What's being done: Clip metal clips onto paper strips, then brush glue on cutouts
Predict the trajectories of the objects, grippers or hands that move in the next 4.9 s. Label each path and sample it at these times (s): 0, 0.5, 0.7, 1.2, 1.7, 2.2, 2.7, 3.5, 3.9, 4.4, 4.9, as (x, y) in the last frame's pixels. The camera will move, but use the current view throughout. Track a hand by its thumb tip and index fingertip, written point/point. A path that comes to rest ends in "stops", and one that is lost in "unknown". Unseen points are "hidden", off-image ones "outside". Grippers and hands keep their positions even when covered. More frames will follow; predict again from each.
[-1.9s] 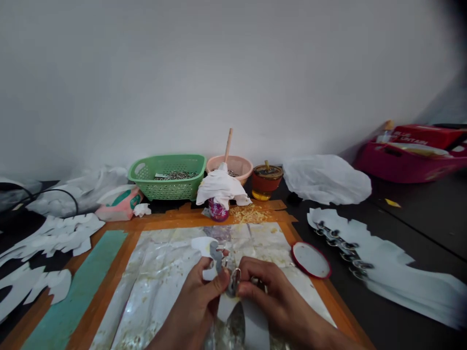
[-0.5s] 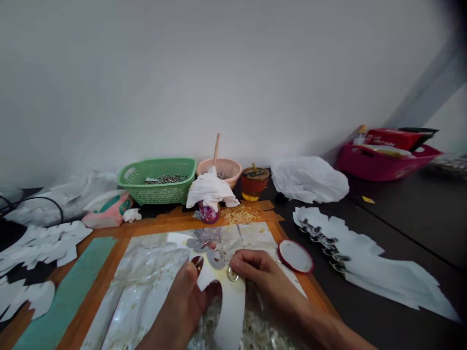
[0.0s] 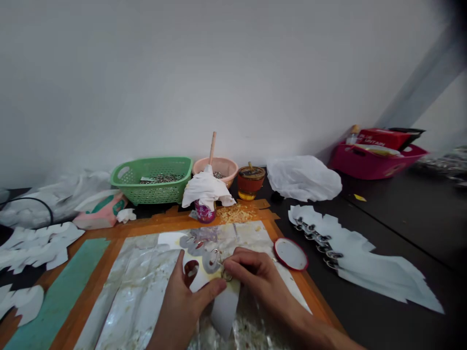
white cutout strip with grey scallops and metal rings: (217, 273) (216, 271) (213, 269) (211, 266) (211, 269) (209, 267) (189, 308) (208, 333) (211, 333) (210, 339) (220, 328)
left hand: (222, 274)/(197, 247) (229, 278)/(202, 252) (228, 271)/(193, 246) (223, 266)/(193, 240) (222, 266)/(193, 239) (216, 264)/(191, 240) (200, 306)/(165, 275) outside/(174, 342) (167, 310)/(181, 314) (118, 309)/(135, 288) (221, 334)/(231, 304)
right hand: (221, 262)/(227, 282) (223, 261)/(226, 284) (222, 261)/(223, 285) (221, 258)/(225, 288) (220, 259)/(220, 282) (220, 261)/(220, 271) (201, 308)/(198, 304) (232, 310)/(222, 325) (231, 306)/(221, 322) (233, 311)/(224, 328) (234, 310)/(228, 326)

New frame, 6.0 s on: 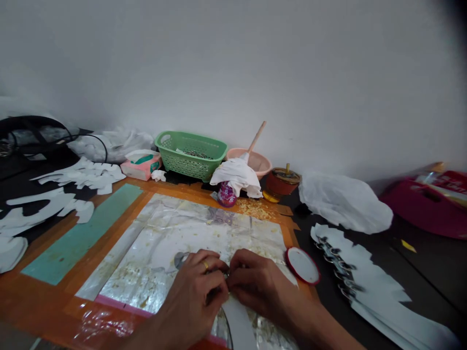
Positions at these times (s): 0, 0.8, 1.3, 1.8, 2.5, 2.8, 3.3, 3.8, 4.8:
left hand: (222, 289)/(227, 301) (221, 287)/(223, 296) (218, 289)/(224, 295) (221, 287)/(224, 295) (219, 292)/(229, 288) (225, 287)/(238, 289) (220, 280)/(225, 293) (212, 286)/(221, 299) (229, 287)/(226, 290)
right hand: (232, 285)/(227, 295) (240, 296)/(229, 299) (241, 297)/(234, 306) (240, 296)/(237, 312) (247, 315)/(229, 309) (247, 316)/(234, 310) (252, 318)/(237, 315) (250, 319)/(231, 310) (252, 321)/(230, 309)

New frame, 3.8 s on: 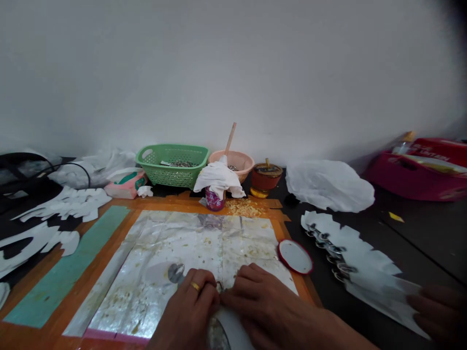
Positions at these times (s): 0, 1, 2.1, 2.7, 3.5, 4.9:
white cutout strip with grey scallops and metal rings: (220, 305) (220, 300) (219, 309) (220, 308) (212, 305) (211, 247)
left hand: (206, 297)/(216, 310) (222, 295)/(219, 299) (206, 319)/(210, 312) (214, 335)/(217, 313) (214, 342)/(212, 306) (219, 246)/(203, 217)
right hand: (246, 325)/(225, 320) (248, 327)/(225, 318) (243, 331)/(227, 324) (226, 292)/(218, 286) (231, 302)/(218, 300) (221, 250)/(226, 248)

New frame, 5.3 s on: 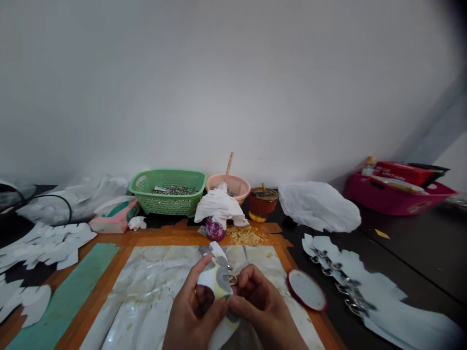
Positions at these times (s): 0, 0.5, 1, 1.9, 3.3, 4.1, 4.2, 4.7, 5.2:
white cutout strip with grey scallops and metal rings: (221, 290) (223, 292) (221, 293) (220, 303) (217, 299) (228, 296) (223, 297) (215, 306) (224, 303)
left hand: (231, 293)/(211, 256) (226, 285)/(207, 254) (224, 293)/(205, 252) (232, 312)/(218, 263) (231, 318)/(211, 267) (238, 331)/(201, 258) (234, 319)/(198, 257) (221, 288)/(205, 258) (191, 268)/(212, 257)
right hand: (231, 300)/(240, 292) (237, 292)/(233, 288) (224, 307)/(234, 328) (233, 340)/(221, 337) (260, 290)/(234, 321) (230, 313)/(246, 328) (229, 316)/(243, 333) (235, 310)/(228, 325) (232, 319)/(227, 324)

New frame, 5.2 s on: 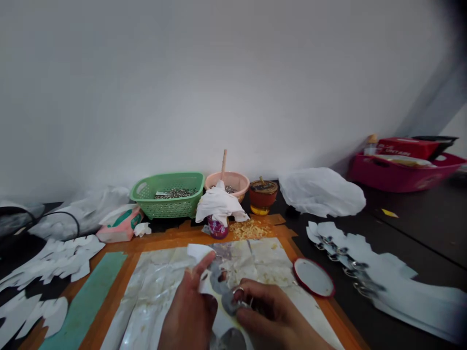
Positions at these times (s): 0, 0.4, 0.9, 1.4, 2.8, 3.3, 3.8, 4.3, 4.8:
white cutout strip with grey scallops and metal rings: (228, 299) (229, 295) (230, 308) (231, 310) (223, 298) (225, 304) (226, 310) (227, 317) (231, 313)
left hand: (193, 269)/(215, 256) (207, 290)/(208, 281) (216, 300)/(227, 310) (213, 304)/(225, 316) (216, 290)/(192, 259) (220, 283)/(186, 255) (221, 286)/(182, 253) (225, 291)/(188, 254) (216, 284)/(198, 259)
right hand: (234, 315)/(233, 320) (233, 305)/(234, 314) (237, 318)/(232, 330) (236, 319)/(230, 331) (245, 330)/(222, 318) (228, 323)/(230, 295) (225, 335)/(237, 346) outside (231, 310)/(245, 338)

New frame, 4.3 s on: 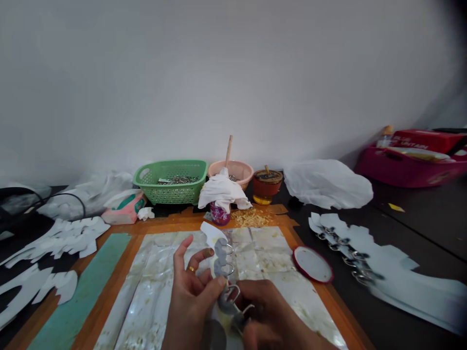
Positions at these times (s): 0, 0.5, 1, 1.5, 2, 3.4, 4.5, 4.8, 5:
white cutout strip with grey scallops and metal rings: (228, 294) (231, 290) (232, 285) (239, 285) (240, 288) (238, 304) (240, 309) (251, 297) (254, 297)
left hand: (226, 270)/(191, 236) (217, 263)/(200, 241) (238, 286)/(201, 238) (240, 288)/(210, 242) (235, 288)/(206, 244) (226, 289)/(237, 266) (228, 283)/(209, 243) (181, 255)/(173, 231) (211, 271)/(208, 247)
right hand: (246, 337)/(239, 329) (232, 287)/(243, 313) (235, 284)/(244, 287) (241, 283)/(249, 272) (247, 255)/(245, 273) (244, 303)/(241, 317) (231, 288)/(235, 310) (247, 275)/(257, 294) (248, 276)/(260, 296)

